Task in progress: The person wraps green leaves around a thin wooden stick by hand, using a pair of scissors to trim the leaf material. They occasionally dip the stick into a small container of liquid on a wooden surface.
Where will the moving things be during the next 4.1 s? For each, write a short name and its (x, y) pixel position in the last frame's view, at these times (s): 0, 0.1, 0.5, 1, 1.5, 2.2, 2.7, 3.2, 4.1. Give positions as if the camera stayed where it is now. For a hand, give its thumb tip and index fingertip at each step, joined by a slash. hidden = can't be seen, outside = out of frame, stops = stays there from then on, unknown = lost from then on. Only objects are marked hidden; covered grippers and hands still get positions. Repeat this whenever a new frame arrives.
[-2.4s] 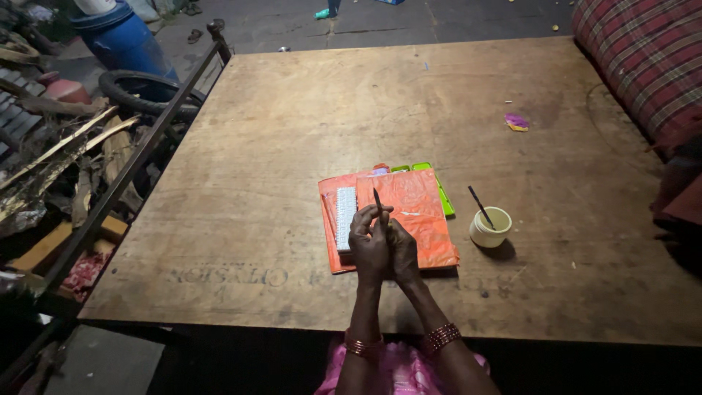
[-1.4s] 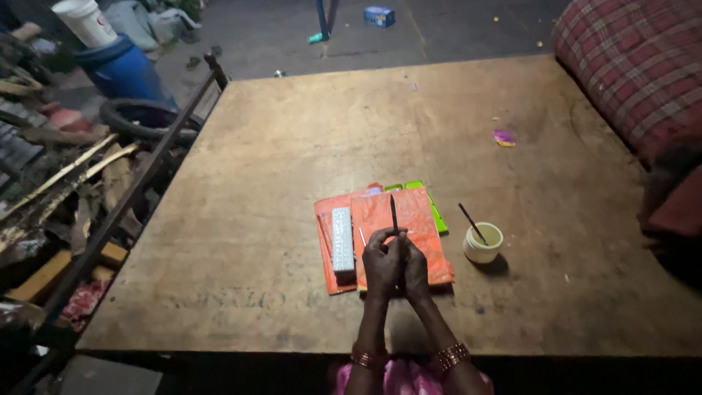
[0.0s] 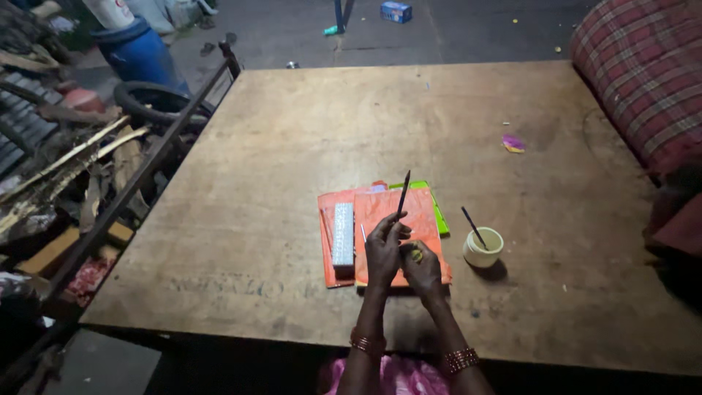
dark thin paintbrush: (401, 201) (399, 202) (386, 200) (393, 217) (378, 216) (389, 221) (388, 212) (384, 209) (389, 213)
crumpled green-yellow stained rag: (416, 256) (412, 254) (409, 239) (401, 214) (386, 216) (395, 185) (397, 217) stops
left hand: (398, 226)/(403, 215) (395, 226)/(401, 215) (383, 225)/(392, 219) (382, 241)/(392, 244) (373, 242)/(382, 244) (385, 246)/(394, 247) (382, 238)/(392, 234) stops
right hand: (401, 252)/(400, 251) (397, 253)/(398, 251) (408, 241)/(418, 220) (399, 220)/(400, 211) (383, 226)/(386, 213) (396, 196)/(399, 189) (402, 227)/(391, 215) (406, 214)/(398, 199) (410, 216)/(403, 198)

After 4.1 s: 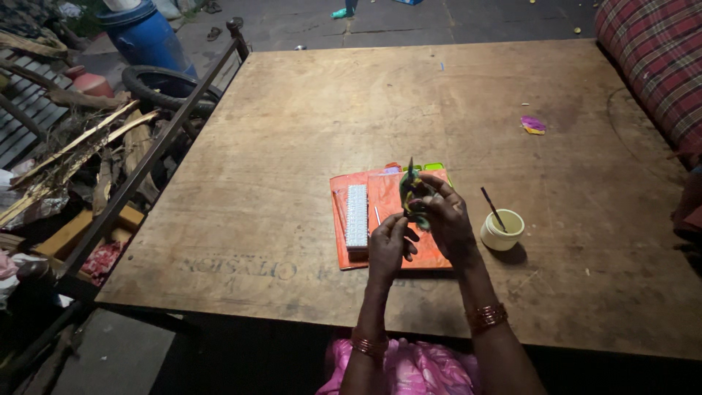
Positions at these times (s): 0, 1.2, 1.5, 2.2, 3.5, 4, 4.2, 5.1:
dark thin paintbrush: (407, 193) (397, 188) (401, 187) (394, 184) (405, 188) (398, 186) (396, 189) (404, 178)
crumpled green-yellow stained rag: (414, 197) (401, 207) (419, 186) (427, 172) (406, 184) (395, 201) (395, 189) (399, 190)
left hand: (404, 220)/(412, 216) (395, 223)/(398, 209) (398, 216)/(403, 212) (392, 214)/(401, 211) (402, 216)/(416, 216) (392, 228)/(404, 213) (395, 219)/(393, 213) (393, 223)/(396, 214)
right hand: (431, 195)/(423, 177) (401, 226)/(398, 188) (417, 186)/(410, 179) (430, 168)/(420, 161) (407, 171)/(400, 173) (401, 189)/(391, 192) (396, 179)/(390, 179) (405, 179)/(399, 181)

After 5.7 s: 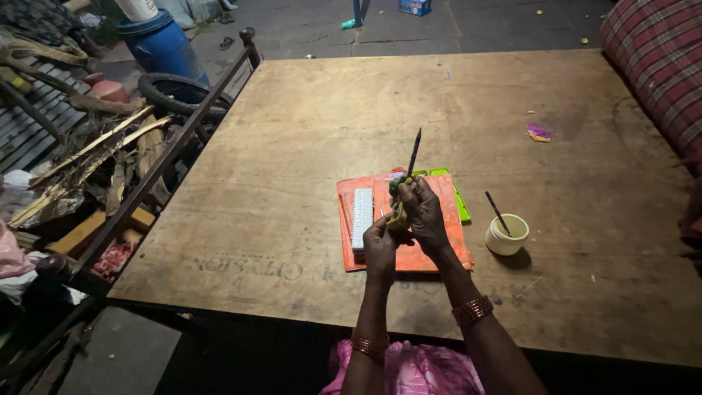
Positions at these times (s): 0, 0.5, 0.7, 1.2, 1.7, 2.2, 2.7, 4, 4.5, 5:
dark thin paintbrush: (409, 170) (416, 174) (412, 174) (420, 174) (416, 192) (411, 180) (399, 212) (379, 205) (410, 205) (427, 198)
crumpled green-yellow stained rag: (399, 200) (410, 183) (398, 209) (418, 181) (421, 167) (399, 216) hidden (416, 234) (412, 198) (435, 188)
left hand: (396, 221)/(403, 212) (401, 222)/(395, 216) (400, 222)/(396, 216) (397, 218)/(404, 213) (395, 221)/(402, 235) (394, 226)/(405, 230) (401, 220)/(393, 210) (386, 215)/(400, 211) (408, 224)/(413, 228) (413, 225)/(407, 220)
right hand: (404, 188)/(399, 187) (416, 167)/(409, 166) (402, 199)/(396, 198) (426, 166)/(417, 168) (428, 153)/(419, 157) (399, 208)/(395, 205) (398, 234)/(400, 221) (412, 227)/(413, 224) (425, 188)/(409, 192) (443, 172)/(437, 176)

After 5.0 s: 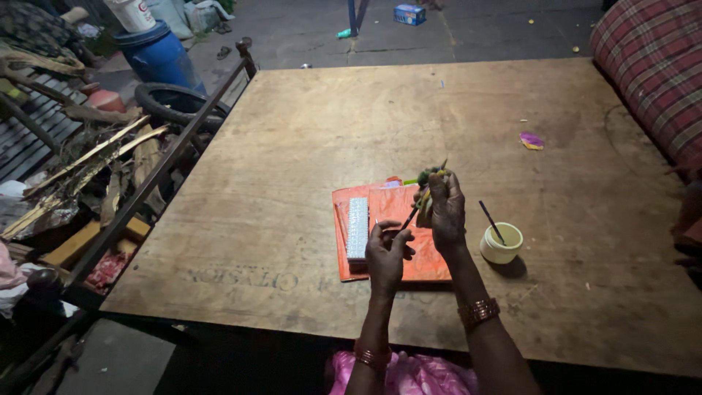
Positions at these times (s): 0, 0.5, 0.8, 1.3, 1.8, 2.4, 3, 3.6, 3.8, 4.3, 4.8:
dark thin paintbrush: (419, 204) (422, 203) (418, 199) (414, 202) (405, 199) (408, 199) (398, 198) (400, 195) (408, 198) (425, 203) (418, 187)
crumpled green-yellow stained rag: (427, 194) (432, 198) (421, 206) (425, 193) (413, 200) (411, 201) (400, 204) (403, 215) (412, 200) (438, 190) (416, 213)
left hand: (406, 231)/(400, 226) (407, 234)/(407, 238) (406, 232)/(409, 237) (402, 234)/(413, 235) (397, 232)/(408, 234) (400, 233)/(409, 232) (400, 233)/(401, 230) (402, 234)/(394, 235) (406, 236)/(400, 228) (419, 234)/(411, 222) (401, 228)/(409, 225)
right hand: (435, 179)/(428, 182) (438, 174)/(432, 175) (419, 186)/(414, 191) (434, 184)/(426, 163) (418, 193)/(411, 179) (418, 191)/(412, 186) (406, 194)/(406, 189) (405, 209)/(406, 194) (414, 191)/(416, 178) (440, 182)/(449, 168) (417, 205)/(423, 192)

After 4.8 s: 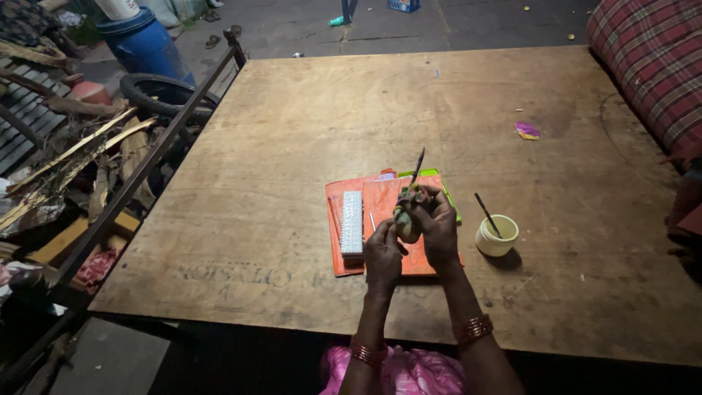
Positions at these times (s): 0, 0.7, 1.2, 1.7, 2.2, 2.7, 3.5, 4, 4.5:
dark thin paintbrush: (411, 184) (411, 201) (403, 193) (404, 192) (391, 188) (389, 189) (394, 199) (401, 194) (389, 188)
crumpled green-yellow stained rag: (409, 211) (422, 190) (408, 196) (408, 202) (396, 209) (396, 210) (401, 191) (412, 186) (395, 210)
left hand: (395, 226)/(402, 223) (409, 232)/(399, 226) (398, 229)/(400, 225) (399, 231)/(397, 222) (388, 230)/(400, 223) (385, 226)/(398, 228) (390, 232)/(393, 225) (396, 232)/(396, 223) (381, 226)/(387, 222)
right hand: (410, 203)/(416, 189) (421, 183)/(428, 168) (412, 190)/(415, 175) (409, 201)/(412, 185) (398, 210)/(398, 194) (397, 211)/(397, 194) (402, 184)/(404, 170) (411, 181)/(416, 164) (395, 206)/(398, 186)

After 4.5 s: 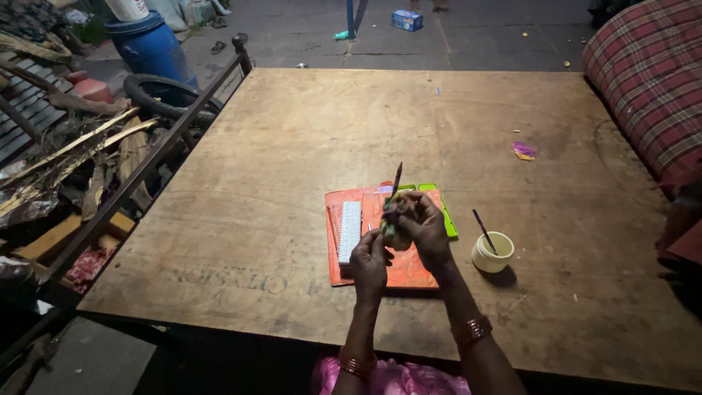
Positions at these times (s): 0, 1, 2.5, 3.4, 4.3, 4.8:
dark thin paintbrush: (392, 197) (394, 206) (408, 212) (399, 195) (386, 236) (381, 235)
crumpled green-yellow stained rag: (397, 219) (402, 209) (422, 202) (408, 205) (398, 253) (394, 263)
left hand: (382, 235)/(388, 231) (389, 240)/(395, 232) (400, 240)/(399, 234) (388, 238)/(397, 235) (388, 231)/(380, 229) (378, 229)/(376, 221)
right hand: (397, 215)/(401, 196) (402, 204)/(408, 186) (422, 195)/(427, 178) (409, 202)/(412, 183) (387, 259)/(395, 244) (391, 269)/(391, 253)

